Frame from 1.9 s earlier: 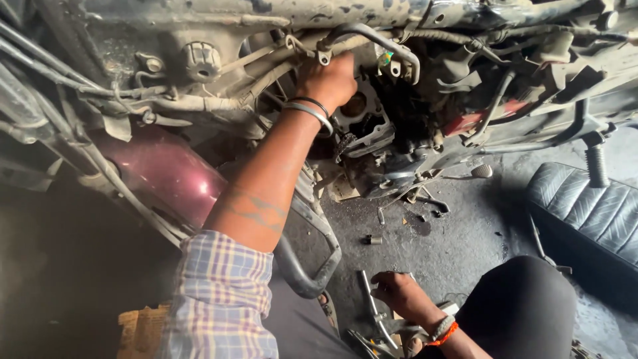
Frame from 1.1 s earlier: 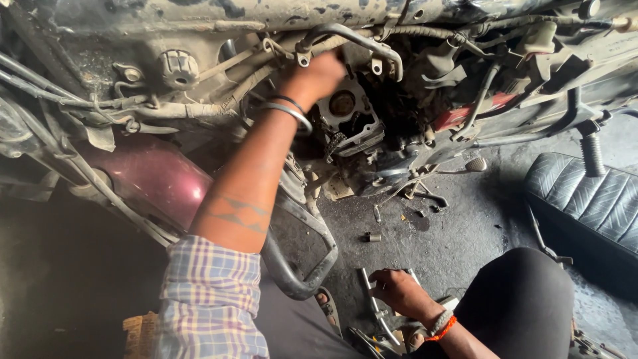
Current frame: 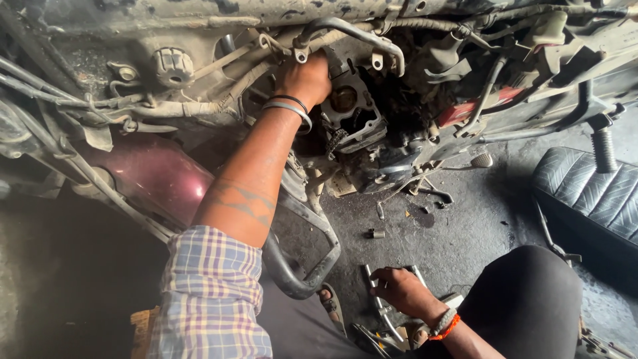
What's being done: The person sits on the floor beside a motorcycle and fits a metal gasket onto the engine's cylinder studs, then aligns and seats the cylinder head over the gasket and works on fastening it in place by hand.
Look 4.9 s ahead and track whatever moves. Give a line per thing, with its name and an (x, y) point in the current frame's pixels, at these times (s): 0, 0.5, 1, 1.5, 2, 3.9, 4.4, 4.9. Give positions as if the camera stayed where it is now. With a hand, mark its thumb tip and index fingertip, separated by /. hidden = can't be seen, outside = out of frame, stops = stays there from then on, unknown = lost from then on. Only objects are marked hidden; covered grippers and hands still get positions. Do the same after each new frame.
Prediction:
dark grey rag: (331, 62) (355, 57) (326, 61) (327, 63) (353, 45) hidden hidden (320, 302)
left hand: (318, 77)/(321, 71) (341, 83)/(345, 72) (318, 65)/(314, 68) (312, 83)/(313, 74) (357, 78)/(355, 57) unknown

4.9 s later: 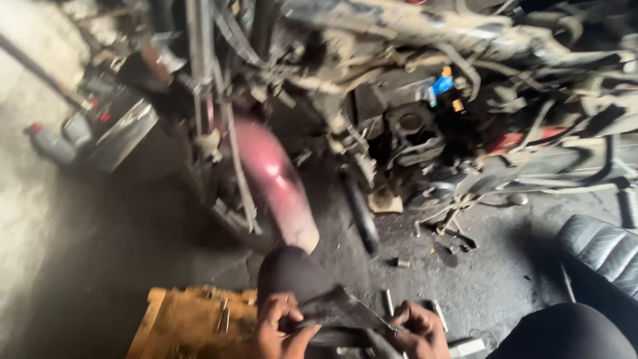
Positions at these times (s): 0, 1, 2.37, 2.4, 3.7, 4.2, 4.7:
metal cylinder head: hidden outside outside outside (273, 260) hidden hidden
dark grey rag: (341, 324) outside outside outside (248, 295) hidden hidden
right hand: (396, 338)/(395, 327) outside outside outside (272, 300)/(278, 287) unknown

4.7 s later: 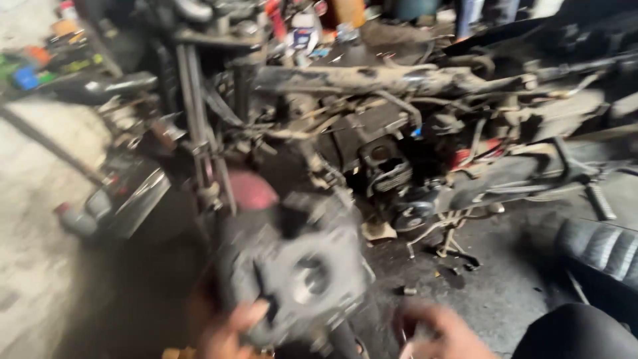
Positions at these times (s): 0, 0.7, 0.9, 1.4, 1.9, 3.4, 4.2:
metal cylinder head: hidden (421, 195) (422, 193) (436, 201) (443, 190) (370, 148) (374, 131)
right hand: (430, 332)/(416, 277) (461, 277)/(478, 191) (456, 270)/(476, 187) (453, 253)/(466, 205) (493, 253)/(455, 210) (415, 230)/(410, 210) (405, 249)/(399, 234)

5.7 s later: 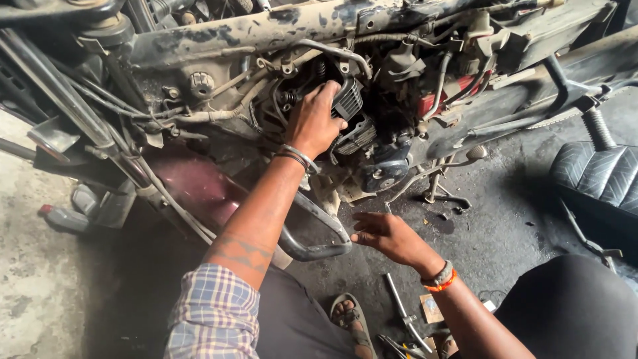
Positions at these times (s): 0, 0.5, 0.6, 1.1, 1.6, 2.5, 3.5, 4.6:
metal cylinder head: (324, 98) (326, 95) (324, 93) (323, 95) (326, 108) (325, 107) (326, 109) (342, 109)
left hand: (345, 122)/(338, 94) (345, 112)/(341, 83) (341, 110)/(336, 79) (341, 113)/(338, 78) (341, 116)/(339, 84) (335, 114)/(332, 87) (296, 87)/(294, 92) (308, 93)/(317, 97)
right hand: (353, 239)/(354, 217) (347, 244)/(349, 223) (348, 244)/(349, 223) (347, 245)/(348, 224) (348, 137)/(353, 86) (333, 128)/(331, 76) (330, 133)/(337, 87) (357, 116)/(371, 91)

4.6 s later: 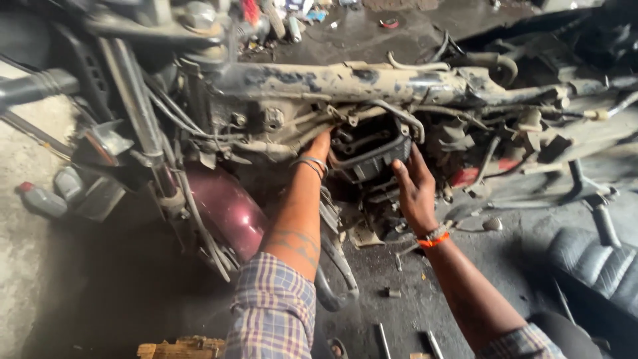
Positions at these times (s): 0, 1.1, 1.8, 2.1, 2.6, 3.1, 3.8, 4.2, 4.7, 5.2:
left hand: (330, 121)/(335, 126) (334, 127)/(343, 135) (336, 130)/(341, 138) (336, 130)/(342, 139) (335, 131)/(341, 139) (338, 129)/(346, 136) (338, 132)/(347, 141) (293, 192)/(304, 198) (272, 199)/(284, 206) (333, 132)/(342, 142)

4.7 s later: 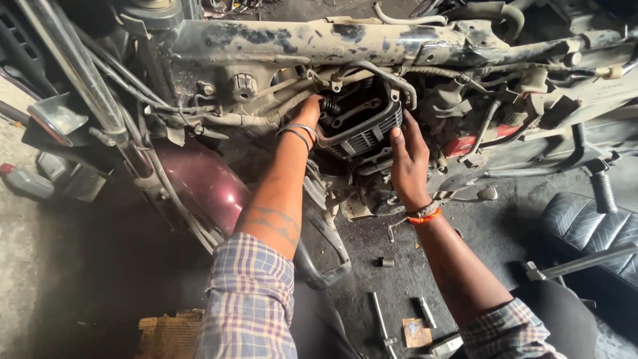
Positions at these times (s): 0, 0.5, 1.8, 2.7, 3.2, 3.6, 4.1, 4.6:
metal cylinder head: (359, 118) (362, 117) (337, 123) (356, 123) (365, 107) (367, 110) (365, 113) (362, 124)
left hand: (258, 170)/(272, 177) (323, 93)/(333, 104) (307, 91)/(312, 96) (325, 98)/(330, 102) (330, 84)/(332, 89) (340, 91)/(340, 100) (338, 90)/(336, 98) (328, 99)/(335, 105)
right hand: (396, 128)/(403, 110) (400, 132)/(407, 112) (389, 196)/(389, 185) (336, 172)/(336, 136) (344, 159)/(340, 124) (344, 159)/(338, 120) (343, 166)/(343, 129) (326, 106)/(342, 100)

